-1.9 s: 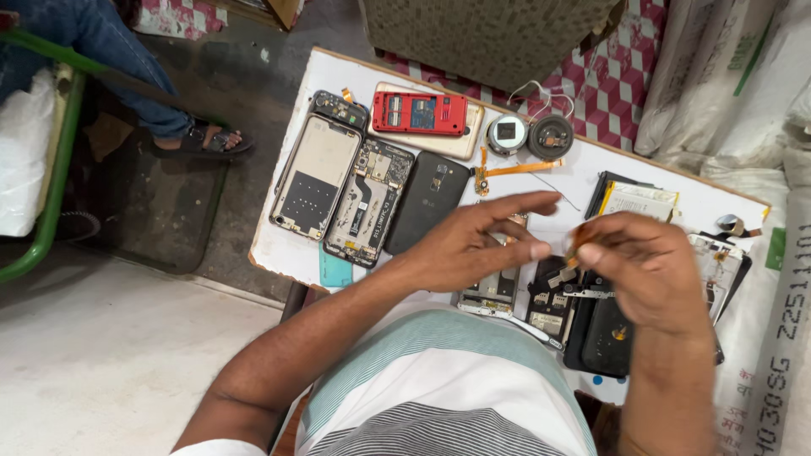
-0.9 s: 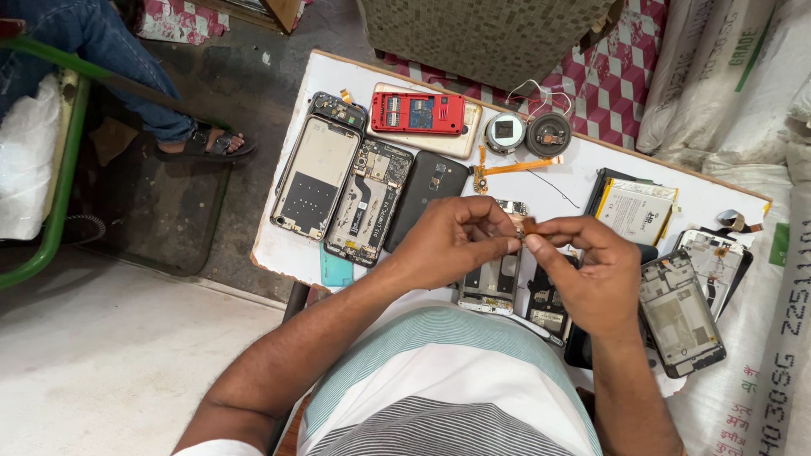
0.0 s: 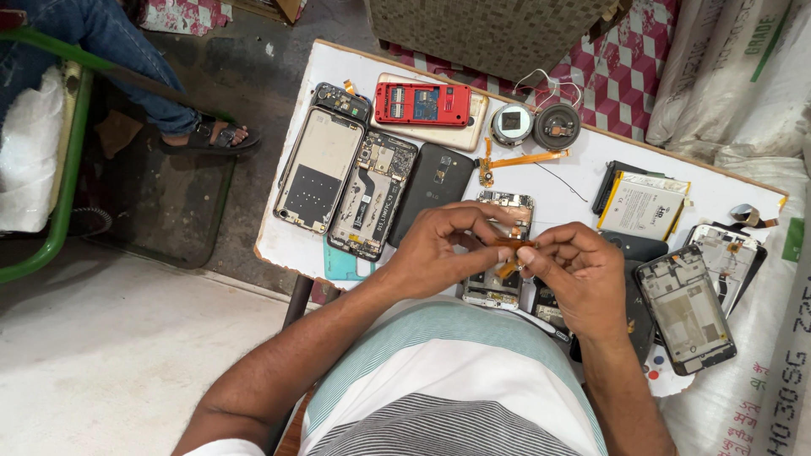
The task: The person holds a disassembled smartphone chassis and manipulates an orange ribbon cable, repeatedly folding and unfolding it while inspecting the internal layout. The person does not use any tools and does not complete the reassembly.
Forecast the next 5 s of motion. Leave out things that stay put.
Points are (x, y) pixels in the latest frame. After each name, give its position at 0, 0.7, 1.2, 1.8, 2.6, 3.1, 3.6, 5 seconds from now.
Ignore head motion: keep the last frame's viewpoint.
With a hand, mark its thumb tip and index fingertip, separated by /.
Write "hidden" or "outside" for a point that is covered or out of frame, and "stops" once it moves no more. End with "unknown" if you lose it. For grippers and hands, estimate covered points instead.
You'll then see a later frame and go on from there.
orange ribbon cable: (513, 248) (508, 251) (520, 241) (522, 225) (513, 239) (504, 226) (509, 243) (488, 258)
left hand: (498, 255)/(491, 253) (496, 270)/(512, 236) (472, 226)/(467, 232) (513, 245)/(526, 202) (483, 244)/(494, 190) (469, 222)/(481, 149) (504, 252)/(536, 168) (467, 271)/(474, 249)
right hand: (525, 254)/(534, 241) (526, 251)/(526, 240) (555, 252)/(559, 241) (542, 252)/(539, 230) (559, 242)/(563, 239) (554, 243)/(561, 225) (519, 253)/(520, 239) (511, 271)/(515, 252)

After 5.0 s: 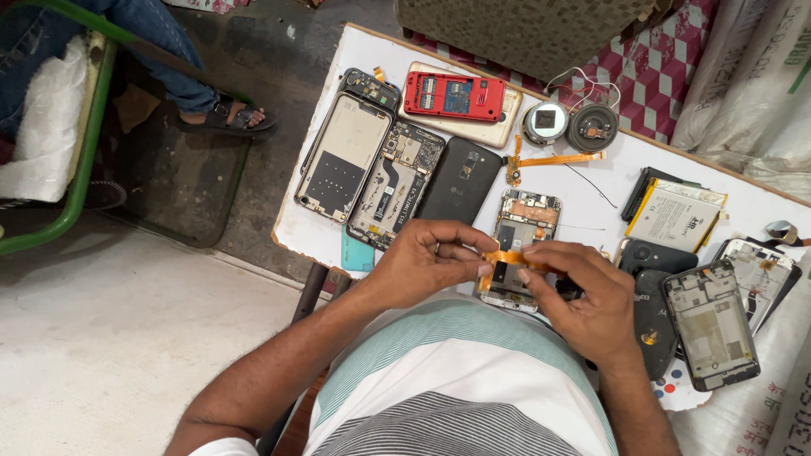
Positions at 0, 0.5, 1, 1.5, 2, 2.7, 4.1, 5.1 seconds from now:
orange ribbon cable: (504, 258) (537, 189) (548, 159) (582, 167) stops
white smartphone chassis with copper shield: (521, 250) (521, 250) (521, 250) (521, 250) (526, 250) (547, 241) (546, 237) (537, 207)
left hand: (482, 270)/(491, 248) (499, 209)/(513, 166) (490, 172)/(504, 149) (486, 238)/(482, 217) (493, 253)/(488, 228) (513, 240)/(521, 205) (506, 238)/(514, 206) (495, 219)/(498, 185)
right hand: (527, 273)/(534, 254) (586, 228)/(589, 209) (598, 183)/(592, 169) (613, 200)/(619, 195) (541, 242)/(558, 205) (586, 244)/(609, 197) (577, 256)/(602, 203) (545, 276)/(569, 214)

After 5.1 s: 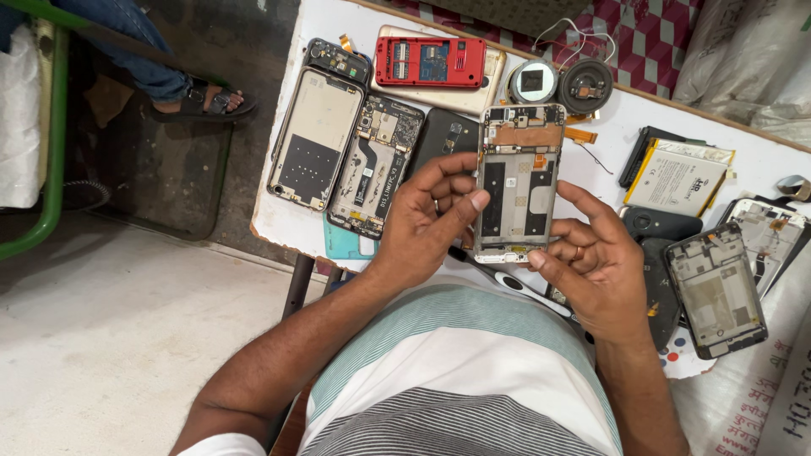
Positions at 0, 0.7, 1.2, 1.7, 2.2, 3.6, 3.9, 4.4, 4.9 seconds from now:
white smartphone chassis with copper shield: (520, 184) (511, 199) (510, 202) (518, 203) (522, 215) (521, 190) (517, 192) (527, 193) (532, 191)
left hand: (479, 199)/(482, 161) (480, 195)/(476, 169) (475, 192)/(476, 165) (479, 198)/(488, 167) (500, 228)/(503, 187) (486, 209)/(482, 154) (488, 207)/(481, 152) (492, 218)/(460, 137) (516, 262)/(516, 231)
right hand: (536, 255)/(560, 188) (530, 268)/(551, 198) (537, 262)/(548, 200) (541, 255)/(547, 197) (540, 257)/(536, 199) (545, 252)/(553, 206) (540, 245)/(553, 207) (536, 244)/(563, 203) (530, 246)/(566, 210)

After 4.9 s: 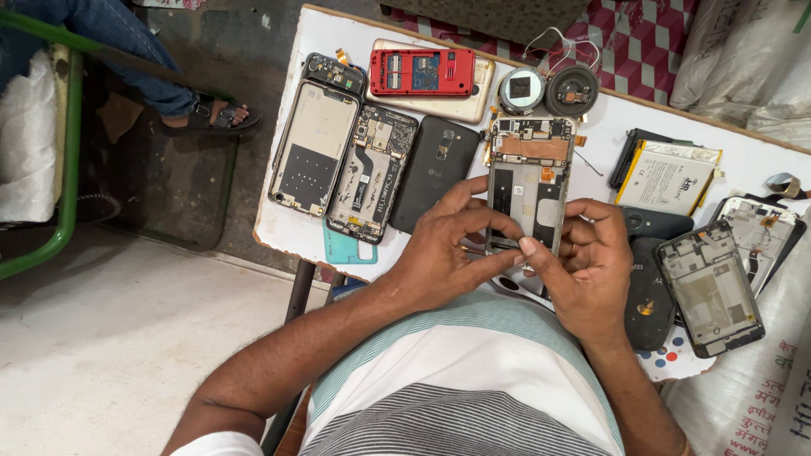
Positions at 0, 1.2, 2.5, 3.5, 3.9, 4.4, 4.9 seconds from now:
white smartphone chassis with copper shield: (530, 190) (532, 182) (523, 188) (507, 216) (505, 216) (498, 210) (495, 208)
left hand: (515, 260)/(515, 230) (503, 236)/(519, 214) (498, 237)/(476, 199) (467, 182)/(473, 147) (458, 170)/(470, 142) (438, 156)/(459, 133) (437, 158)/(459, 128)
right hand: (529, 244)/(565, 208) (552, 230)/(565, 197) (546, 243)/(550, 195) (542, 259)/(537, 213) (543, 263)/(536, 210) (562, 250)/(532, 206) (542, 260)/(527, 206)

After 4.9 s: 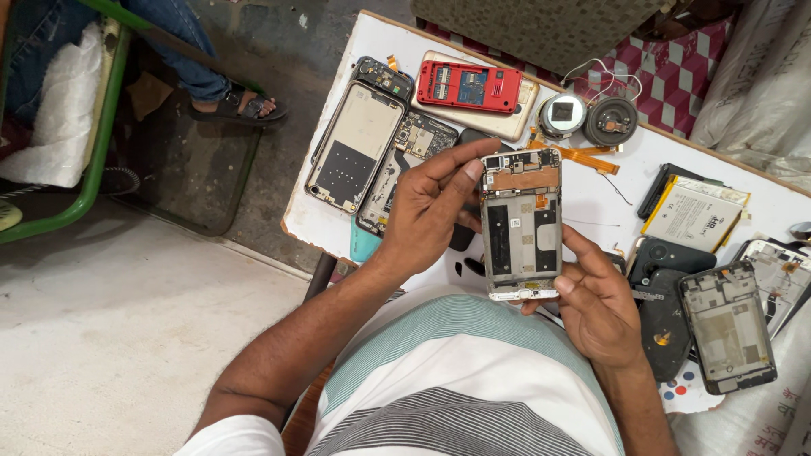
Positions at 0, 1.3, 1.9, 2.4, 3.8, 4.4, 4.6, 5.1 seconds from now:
white smartphone chassis with copper shield: (522, 224) (550, 226) (556, 238) (549, 230) (535, 226) (531, 226) (528, 224) (504, 204)
left hand: (474, 170)/(496, 144) (508, 217)/(522, 143) (528, 253)/(535, 163) (511, 222)/(524, 151) (490, 199)/(502, 138) (506, 204)/(508, 137) (536, 259)/(507, 149) (473, 168)/(547, 174)
right hand: (561, 279)/(549, 226) (583, 269)/(565, 223) (588, 269)/(561, 230) (584, 274)/(561, 227) (564, 284)/(555, 231) (535, 302)/(557, 243) (524, 297)/(549, 245) (520, 303)/(525, 279)

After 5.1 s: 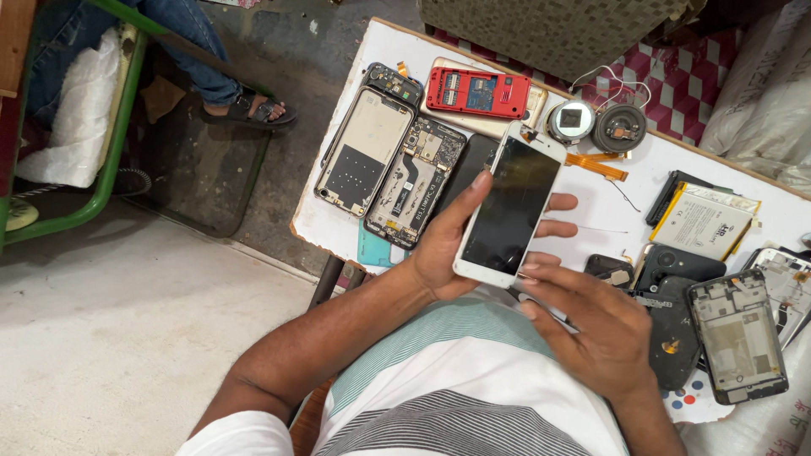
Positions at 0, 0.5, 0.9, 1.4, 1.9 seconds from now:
white smartphone chassis with copper shield: (511, 205) (594, 223) (594, 229) (559, 216) (559, 216)
left hand: (480, 169)/(554, 176) (553, 232)/(543, 171) (486, 225)/(489, 202) (490, 278)/(496, 269) (519, 244)/(521, 220)
right hand: (526, 304)/(531, 279) (604, 266)/(648, 212) (601, 263)/(643, 211) (559, 305)/(565, 289) (521, 318)/(525, 296)

